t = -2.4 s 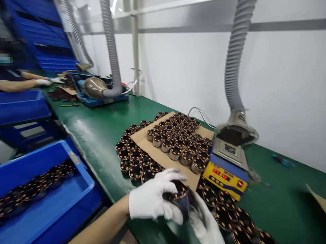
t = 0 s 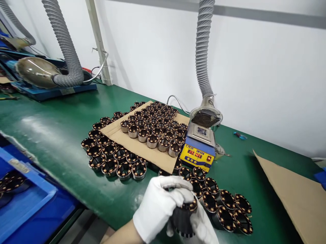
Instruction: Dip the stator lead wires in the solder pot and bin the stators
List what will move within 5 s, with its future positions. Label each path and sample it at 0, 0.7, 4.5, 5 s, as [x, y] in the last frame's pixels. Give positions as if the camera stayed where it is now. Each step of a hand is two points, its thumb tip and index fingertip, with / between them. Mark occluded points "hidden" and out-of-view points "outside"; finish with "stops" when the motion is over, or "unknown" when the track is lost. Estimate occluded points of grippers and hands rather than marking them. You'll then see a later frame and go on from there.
steel stator with copper windings: [184, 216] [193, 214] [222, 121] [224, 146]
left hand: [183, 196]/[190, 191] [186, 195]/[184, 172] unknown
right hand: [196, 218]/[181, 196] [174, 209]/[196, 200] [220, 112]/[222, 114] [211, 146]/[224, 136]

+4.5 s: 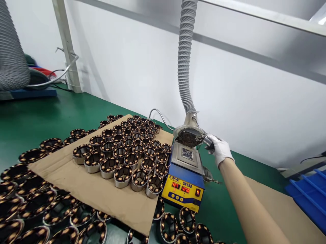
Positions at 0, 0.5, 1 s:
steel stator with copper windings: [209, 143] [219, 185] [223, 240]
right hand: [206, 134]/[208, 135] [203, 187]/[217, 168] [200, 226]/[228, 216]

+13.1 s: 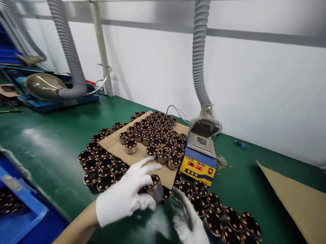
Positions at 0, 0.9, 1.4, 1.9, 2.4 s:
steel stator with copper windings: [154, 188] [197, 220] [201, 225] [197, 236] [188, 239]
left hand: [147, 192]/[153, 190] [195, 213]/[204, 204] outside/[198, 206] [199, 223]/[203, 208] [193, 194]/[195, 195]
right hand: [174, 215]/[173, 193] [204, 224]/[200, 210] [212, 217]/[190, 210] [208, 229]/[191, 222] [179, 236]/[199, 229]

